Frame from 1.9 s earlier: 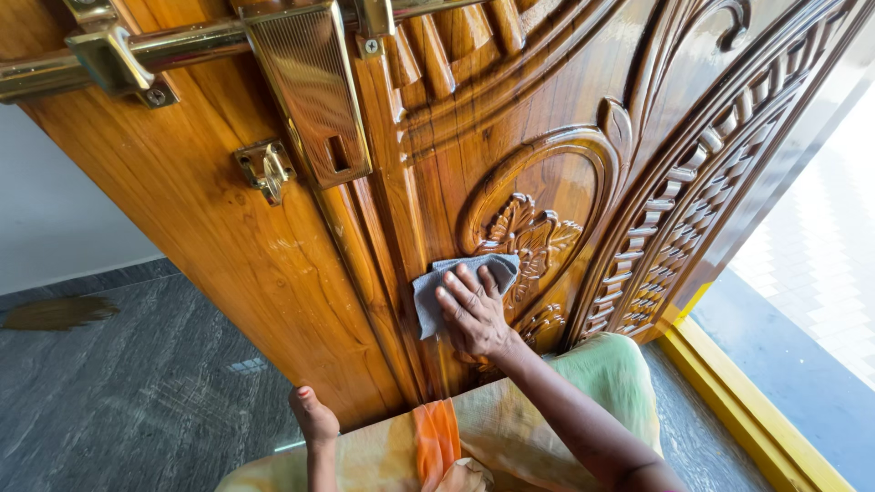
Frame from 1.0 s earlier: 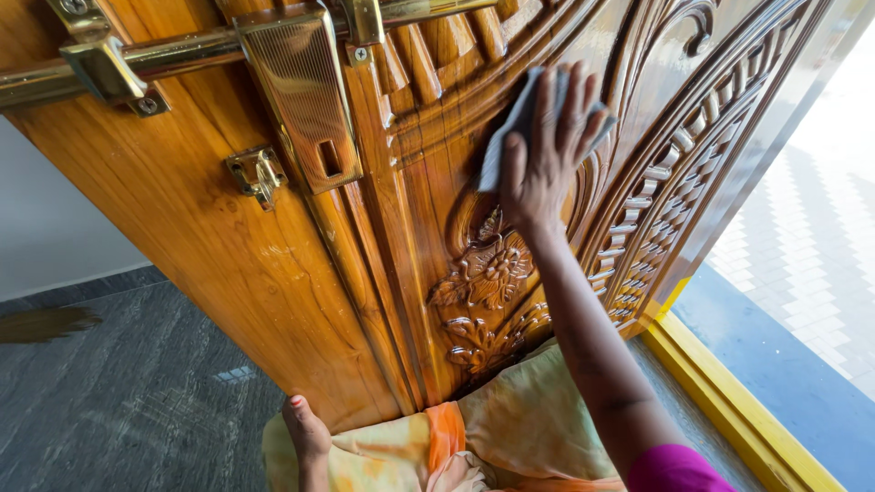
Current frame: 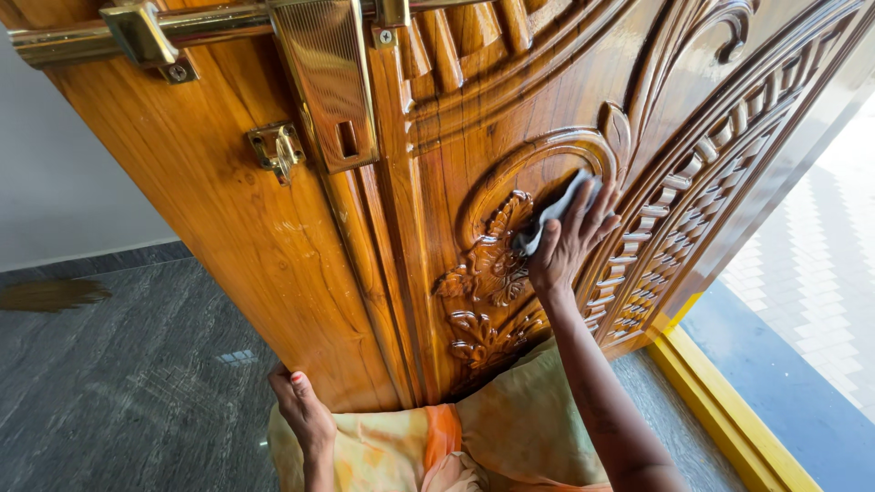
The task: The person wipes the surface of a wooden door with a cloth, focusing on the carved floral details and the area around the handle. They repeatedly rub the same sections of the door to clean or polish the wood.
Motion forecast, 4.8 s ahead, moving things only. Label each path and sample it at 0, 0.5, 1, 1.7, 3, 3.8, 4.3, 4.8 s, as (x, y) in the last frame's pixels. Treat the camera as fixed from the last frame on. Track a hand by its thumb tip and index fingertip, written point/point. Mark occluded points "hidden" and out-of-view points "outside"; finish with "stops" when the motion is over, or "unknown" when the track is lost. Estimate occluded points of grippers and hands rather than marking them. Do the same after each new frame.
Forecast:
grey cleaning cloth: (558, 212) (454, 281) (499, 211) (529, 163) (461, 231) (501, 294) (483, 267) (503, 328)
left hand: (296, 378)/(295, 361) (302, 380)/(304, 353) (303, 375)/(306, 349) (302, 378)/(302, 350) (451, 298)/(433, 276) (441, 306)/(431, 281) (439, 317)/(427, 292) (490, 364)/(473, 320)
right hand: (556, 225)/(592, 186) (425, 305)/(442, 259) (476, 235)/(500, 189) (515, 181)/(556, 126) (431, 245)/(460, 188) (503, 287)/(530, 257) (480, 264)/(500, 222) (517, 298)/(521, 294)

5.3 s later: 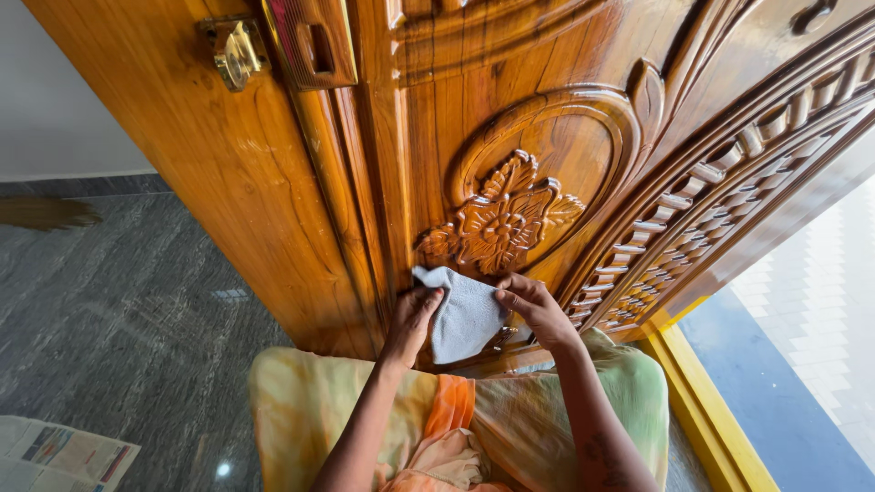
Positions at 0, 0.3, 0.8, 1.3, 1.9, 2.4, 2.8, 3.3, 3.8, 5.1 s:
grey cleaning cloth: (462, 313) (446, 312) (504, 301) (494, 309) (439, 320) (507, 315) (502, 331) (471, 347) (483, 326) (439, 321)
left hand: (441, 292)/(451, 296) (446, 295)/(457, 307) (447, 302)/(455, 296) (472, 322)/(474, 316) (428, 291)/(435, 299) (446, 299)/(450, 294) (485, 330)/(483, 303) (470, 319)/(462, 313) (465, 318)/(456, 312) (429, 307)/(439, 284)
right hand: (498, 291)/(495, 296) (498, 306)/(486, 280) (539, 276)/(530, 275) (529, 274)/(520, 275) (479, 330)/(487, 292) (541, 274)/(529, 268) (531, 284)/(516, 277) (494, 307)/(497, 297) (518, 277)/(515, 283) (456, 327)/(456, 293)

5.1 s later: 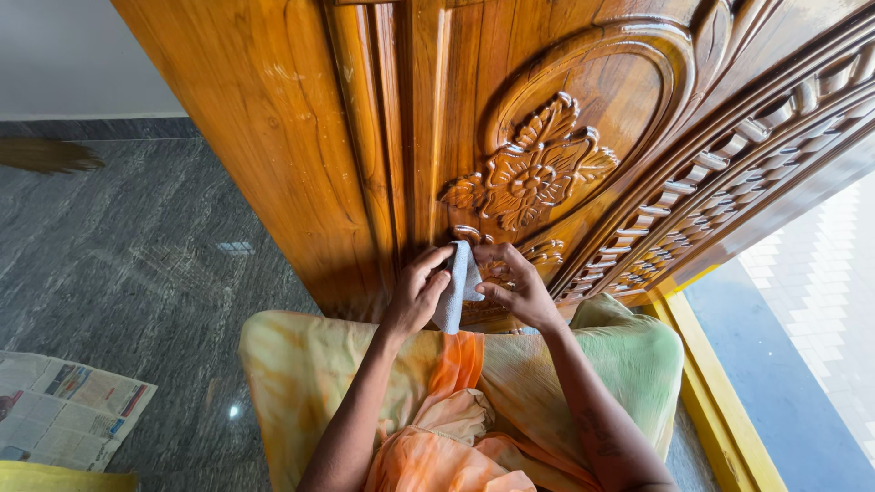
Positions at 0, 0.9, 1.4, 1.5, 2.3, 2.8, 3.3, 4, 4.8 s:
grey cleaning cloth: (458, 284) (500, 273) (497, 273) (493, 271) (476, 284) (484, 295) (514, 284) (533, 182) (509, 152)
left hand: (448, 269)/(459, 247) (441, 264)/(446, 264) (470, 284)/(459, 250) (472, 286)/(454, 247) (454, 286)/(423, 245) (457, 298)/(453, 279) (530, 278)/(534, 274) (271, 214)/(234, 199) (275, 223)/(269, 213)
right hand: (475, 290)/(475, 257) (550, 252)/(529, 236) (522, 265)/(521, 232) (522, 264)/(519, 235) (512, 272)/(512, 240) (515, 284)/(508, 263) (512, 311)/(524, 296) (490, 212)/(502, 178) (450, 194)/(451, 155)

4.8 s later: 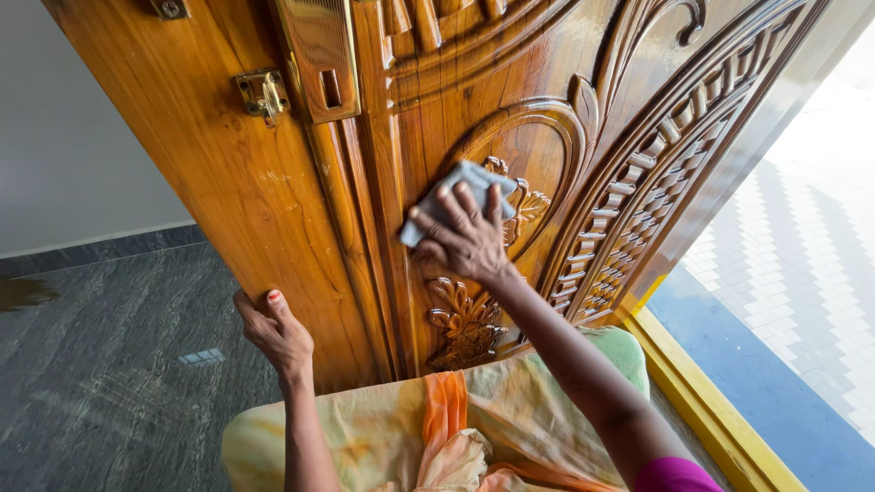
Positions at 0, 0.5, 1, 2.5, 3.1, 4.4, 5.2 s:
grey cleaning cloth: (461, 202) (494, 229) (486, 189) (558, 211) (437, 257) (549, 203) (546, 128)
right hand: (420, 244)/(414, 212) (473, 250)/(489, 215) (447, 219)/(466, 171) (541, 225)/(560, 192) (414, 291)/(405, 262) (530, 209)/(563, 171) (523, 131)/(554, 77)

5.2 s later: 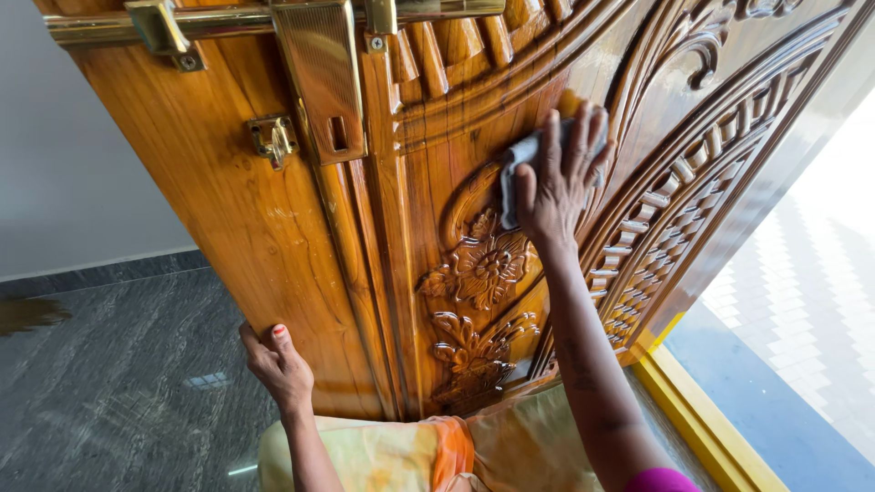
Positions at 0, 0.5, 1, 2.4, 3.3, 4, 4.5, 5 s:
grey cleaning cloth: (544, 167) (546, 216) (468, 292) (461, 321) (428, 346) (505, 346) (501, 332) (456, 345)
left hand: (278, 328)/(269, 320) (276, 325)/(266, 317) (278, 328)/(266, 313) (437, 336)/(410, 305) (417, 326)/(406, 319) (470, 347)/(463, 344) (490, 354)/(470, 307) (455, 329)/(455, 322)
right hand: (522, 170)/(552, 120) (556, 206)/(600, 182) (442, 308)/(452, 276) (470, 318)/(473, 286) (446, 352)/(456, 330) (511, 292)/(506, 298) (508, 293)/(502, 300) (481, 348)/(478, 343)

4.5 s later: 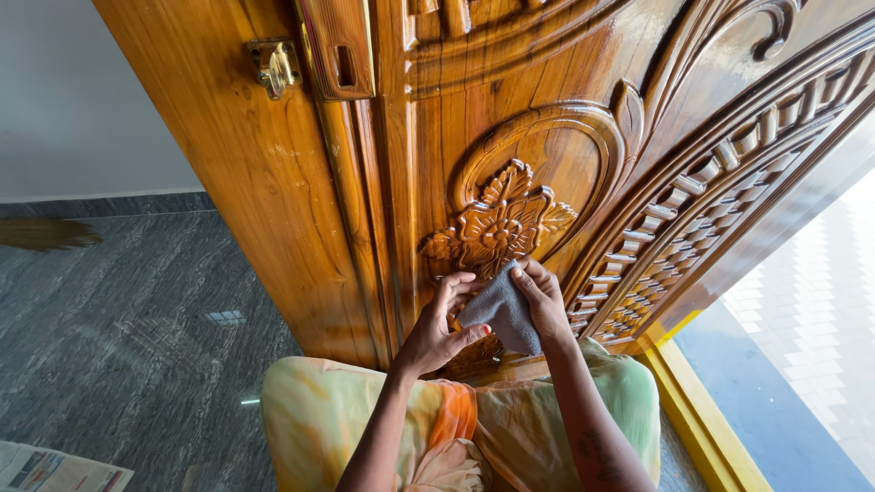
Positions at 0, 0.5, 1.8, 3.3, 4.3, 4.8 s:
grey cleaning cloth: (503, 309) (454, 316) (444, 333) (492, 193) (563, 122) (530, 226)
left hand: (487, 330)/(474, 279) (454, 300)/(456, 292) (430, 302)/(419, 283) (304, 282)/(251, 280) (304, 282)/(255, 277) (303, 281)/(256, 275)
right hand: (516, 270)/(508, 276) (480, 323)/(477, 317) (507, 306)/(445, 308) (444, 225)/(450, 183) (528, 132)/(574, 83) (500, 238)/(523, 198)

